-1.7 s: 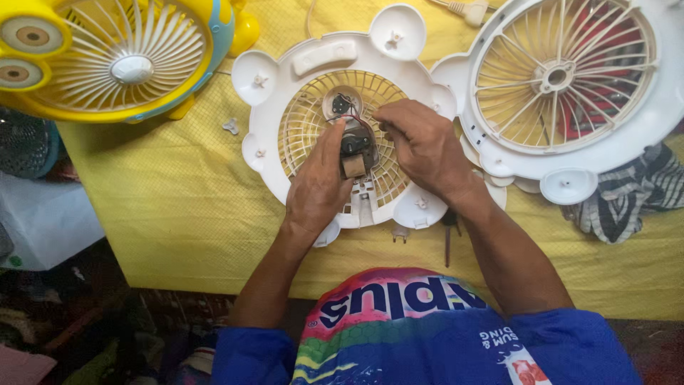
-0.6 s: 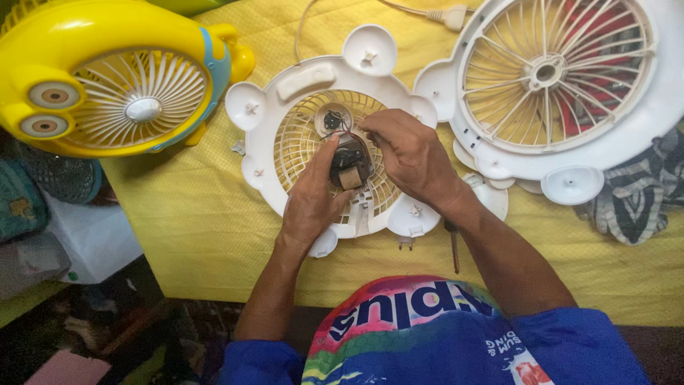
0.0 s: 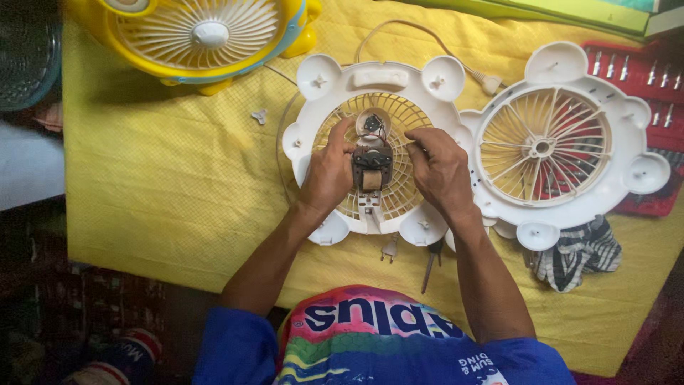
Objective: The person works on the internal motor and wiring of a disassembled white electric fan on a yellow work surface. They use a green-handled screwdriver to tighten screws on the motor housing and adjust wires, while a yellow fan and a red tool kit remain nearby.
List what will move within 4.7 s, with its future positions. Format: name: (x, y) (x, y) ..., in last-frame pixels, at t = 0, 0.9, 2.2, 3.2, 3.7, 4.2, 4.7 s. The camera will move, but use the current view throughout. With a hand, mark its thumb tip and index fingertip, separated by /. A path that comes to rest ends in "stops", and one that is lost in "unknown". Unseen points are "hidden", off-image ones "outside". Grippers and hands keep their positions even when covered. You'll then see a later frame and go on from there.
black fan motor: (372, 169) (375, 170) (380, 175) (382, 171) (391, 166) (384, 172) (378, 173)
left hand: (346, 158)/(345, 120) (352, 146)/(353, 109) (344, 146)/(340, 104) (337, 148)/(308, 104) (334, 144)/(307, 102) (334, 145)/(307, 106) (328, 145)/(298, 107)
right hand: (410, 146)/(410, 134) (392, 147)/(390, 133) (387, 197)/(382, 153) (390, 194)/(390, 145) (395, 193)/(402, 139) (389, 196)/(386, 147) (387, 193)/(378, 148)

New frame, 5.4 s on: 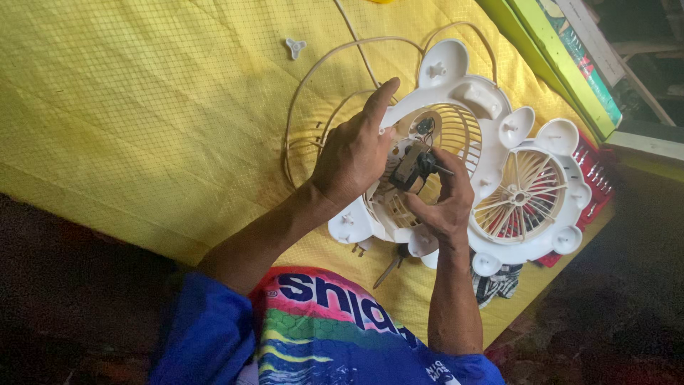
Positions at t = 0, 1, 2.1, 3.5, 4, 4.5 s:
white fan rear housing with grille: (427, 160) (420, 157) (421, 151) (416, 149) (413, 146) (425, 135)
black fan motor: (413, 168) (400, 167) (415, 158) (391, 161) (397, 154) (421, 152)
left hand: (393, 133)/(387, 77) (378, 134)/(374, 81) (362, 126)/(358, 85) (365, 128)/(363, 84) (354, 125)/(366, 73) (390, 180)/(436, 137)
right hand: (408, 192)/(436, 149) (394, 191)/(419, 147) (398, 183)/(432, 138) (379, 192)/(401, 147) (407, 179)/(442, 137) (478, 163)/(489, 152)

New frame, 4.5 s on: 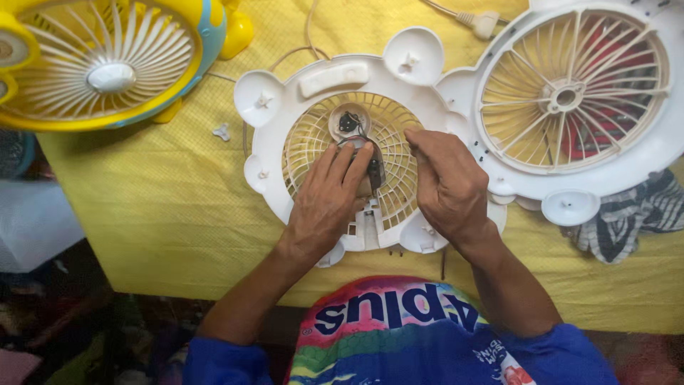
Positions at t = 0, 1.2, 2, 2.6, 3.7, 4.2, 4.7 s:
left hand: (363, 204)/(368, 146) (363, 193)/(359, 150) (363, 196)/(352, 151) (365, 193)/(359, 151) (371, 192)/(361, 151) stops
right hand: (419, 148)/(413, 133) (416, 165)/(406, 148) (400, 170)/(386, 152) (401, 166)/(393, 151) (376, 132)/(379, 122) (364, 125)/(367, 106) (373, 141)/(363, 125)

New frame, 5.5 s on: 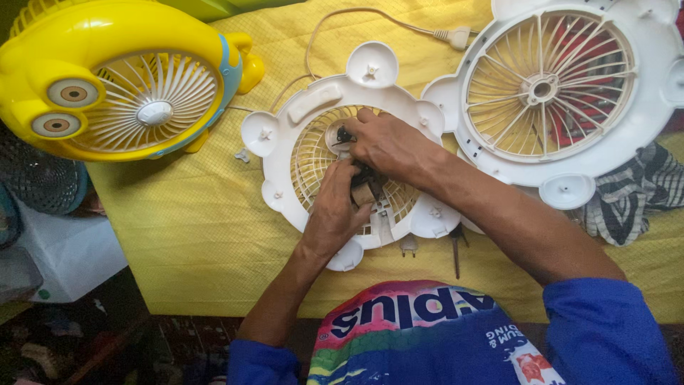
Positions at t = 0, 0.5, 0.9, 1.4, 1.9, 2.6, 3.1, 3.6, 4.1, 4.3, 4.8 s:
white fan rear housing with grille: (353, 163) (353, 163) (353, 163) (353, 163) (353, 163) (361, 144) (360, 148) (362, 151) (364, 148) (352, 144) (364, 131)
black fan motor: (364, 185) (369, 184) (371, 184) (366, 178) (368, 169) (369, 163) (377, 164) (385, 166) (386, 159) (382, 151) (377, 148)
small black rotary switch with wires: (344, 135) (343, 130) (342, 125) (341, 120) (347, 122) (361, 109) stops
left hand: (370, 202)/(360, 166) (371, 206)/(364, 173) (373, 204)/(367, 176) (374, 194)/(358, 159) (376, 197)/(356, 144) (336, 167)/(321, 133) (343, 169)/(326, 130) (349, 169)/(333, 130) (357, 168)/(339, 127) (377, 178)/(348, 127) (378, 175)/(368, 131)
right hand: (365, 155)/(362, 148) (363, 155)/(367, 150) (354, 144)/(361, 143) (357, 144)/(351, 129) (370, 126)/(372, 118) (385, 192)/(356, 136) (385, 192)/(362, 144) (381, 198)/(361, 148) (389, 190)/(363, 144) (390, 169)/(377, 132) (411, 138)/(404, 127)

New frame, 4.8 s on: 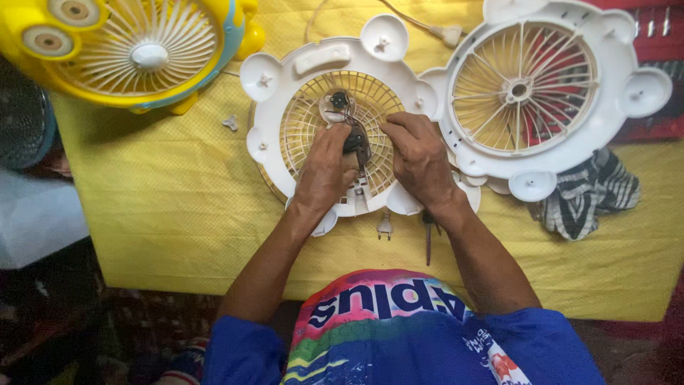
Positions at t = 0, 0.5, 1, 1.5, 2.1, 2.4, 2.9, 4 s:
white fan rear housing with grille: (341, 128) (341, 128) (341, 128) (347, 152) (351, 130) (356, 132) stops
black fan motor: (354, 149) (355, 143) (364, 145) (357, 165) (361, 154) stops
small black rotary switch with wires: (339, 101) (339, 101) (339, 101) (339, 101) (345, 106) (351, 104) stops
left hand: (353, 174)/(348, 129) (358, 172)/(351, 122) (347, 167)/(354, 141) (321, 163)/(332, 144) (330, 121)/(334, 80) (332, 122)/(335, 82) (341, 123)/(334, 90) (348, 122)/(341, 93)
right hand: (390, 138)/(385, 127) (395, 132)/(383, 117) (395, 161)/(375, 153) (385, 163)/(375, 150) (372, 116)/(369, 93) (370, 114)/(366, 97) (371, 118)/(362, 102) (374, 120)/(368, 103)

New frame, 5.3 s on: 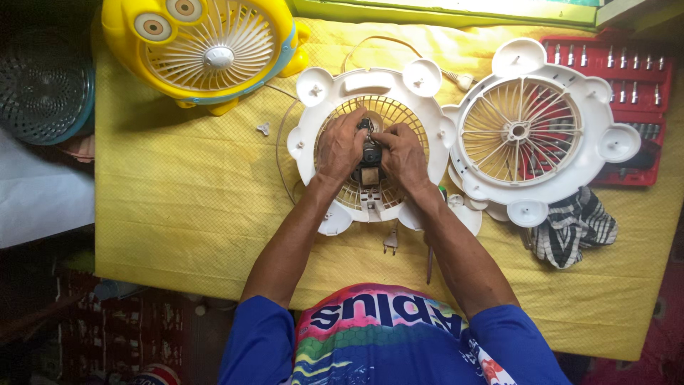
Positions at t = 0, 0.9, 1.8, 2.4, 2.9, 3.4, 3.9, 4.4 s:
white fan rear housing with grille: (371, 145) (371, 145) (371, 145) (371, 145) (380, 121) (362, 132) (347, 132) (355, 150)
left hand: (365, 133)/(361, 107) (363, 132)/(369, 115) (359, 133)/(358, 101) (356, 135)/(360, 110) (336, 169)/(309, 141) (295, 164)/(292, 137) (356, 205)/(348, 178) (343, 194)/(346, 196)
right hand: (385, 143)/(374, 136) (381, 142)/(372, 135) (386, 139)/(375, 119) (395, 131)/(385, 117) (440, 167)/(453, 141) (433, 174)/(431, 140) (454, 167)/(453, 151) (432, 187)/(428, 163)

